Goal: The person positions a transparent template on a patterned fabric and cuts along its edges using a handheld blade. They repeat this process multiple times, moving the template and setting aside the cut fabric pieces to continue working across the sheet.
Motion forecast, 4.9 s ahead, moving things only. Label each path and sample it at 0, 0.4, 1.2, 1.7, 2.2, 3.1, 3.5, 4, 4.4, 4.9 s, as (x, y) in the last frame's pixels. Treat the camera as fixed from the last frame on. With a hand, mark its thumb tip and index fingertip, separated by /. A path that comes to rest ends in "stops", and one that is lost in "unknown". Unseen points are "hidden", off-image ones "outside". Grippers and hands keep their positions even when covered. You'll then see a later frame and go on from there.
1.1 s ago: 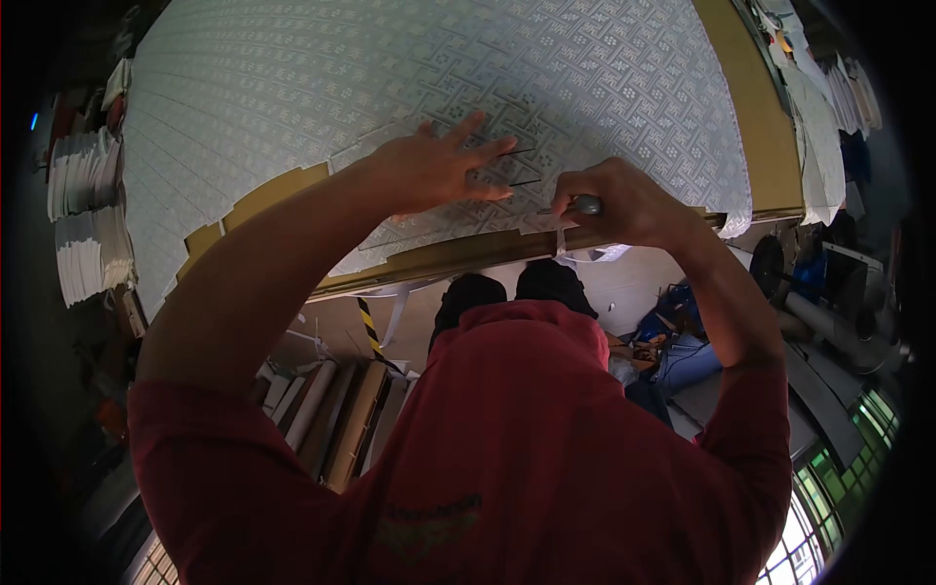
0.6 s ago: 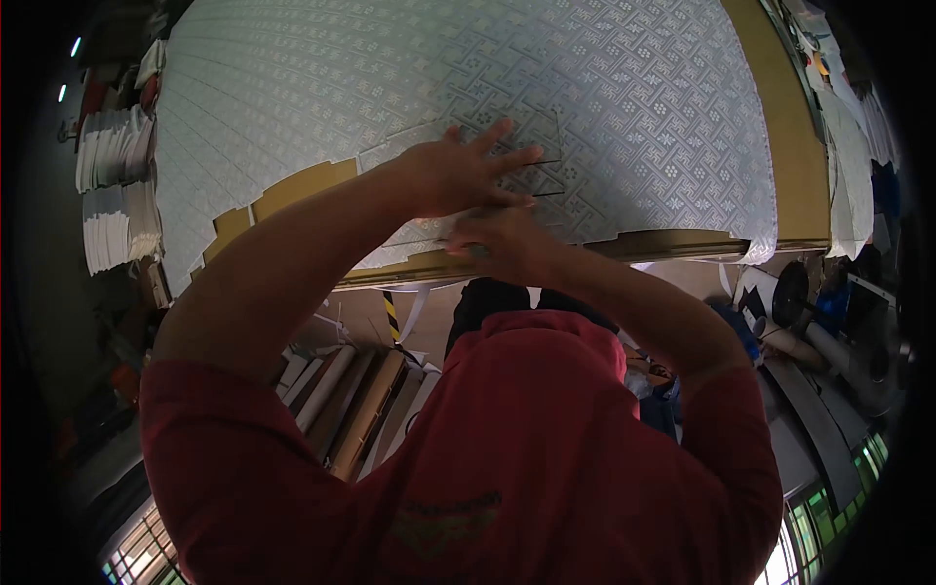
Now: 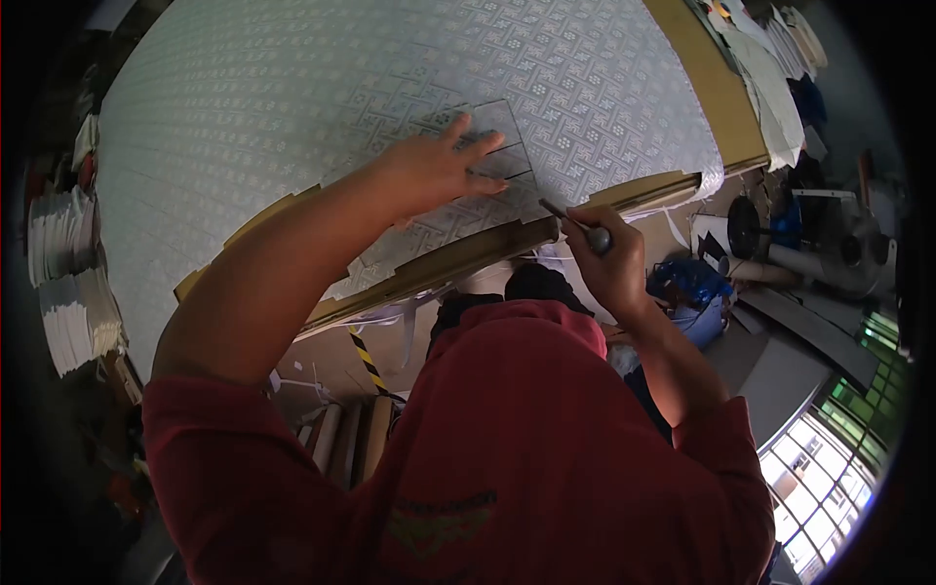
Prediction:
metal-handled cutting blade: (576, 225) (579, 216) (543, 147) (537, 116) (531, 74) (521, 109) (507, 116) (503, 116) (496, 118) (493, 81)
left hand: (405, 207)/(499, 194) (396, 208)/(497, 190) (401, 204)/(496, 185) (404, 207)/(499, 184) (453, 187)/(499, 183) (460, 191)/(502, 184) (466, 190)/(501, 178) (485, 194)/(502, 166) (474, 196)/(501, 177) (478, 198)/(498, 182)
right hand: (559, 231)/(564, 218) (567, 214)/(576, 206) (534, 147)/(541, 143) (528, 116)/(537, 111) (530, 88)/(524, 80) (510, 111)/(515, 103) (497, 114)/(506, 109) (492, 113)/(502, 108) (485, 120)/(495, 115) (495, 87)/(490, 77)

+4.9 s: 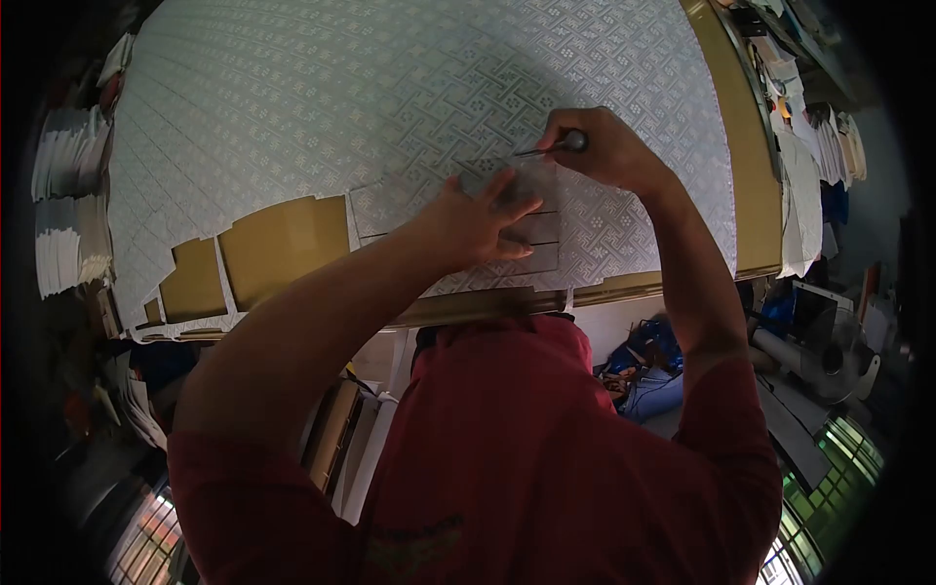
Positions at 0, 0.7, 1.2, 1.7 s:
metal-handled cutting blade: (551, 148) (405, 158) (373, 142) (366, 137)
left hand: (501, 255)/(523, 242) (526, 260)/(529, 209) (531, 258)/(538, 211) (527, 265)/(542, 225)
right hand: (551, 155)/(549, 143) (404, 171)/(402, 161) (384, 151)/(376, 146) (381, 155)/(371, 153)

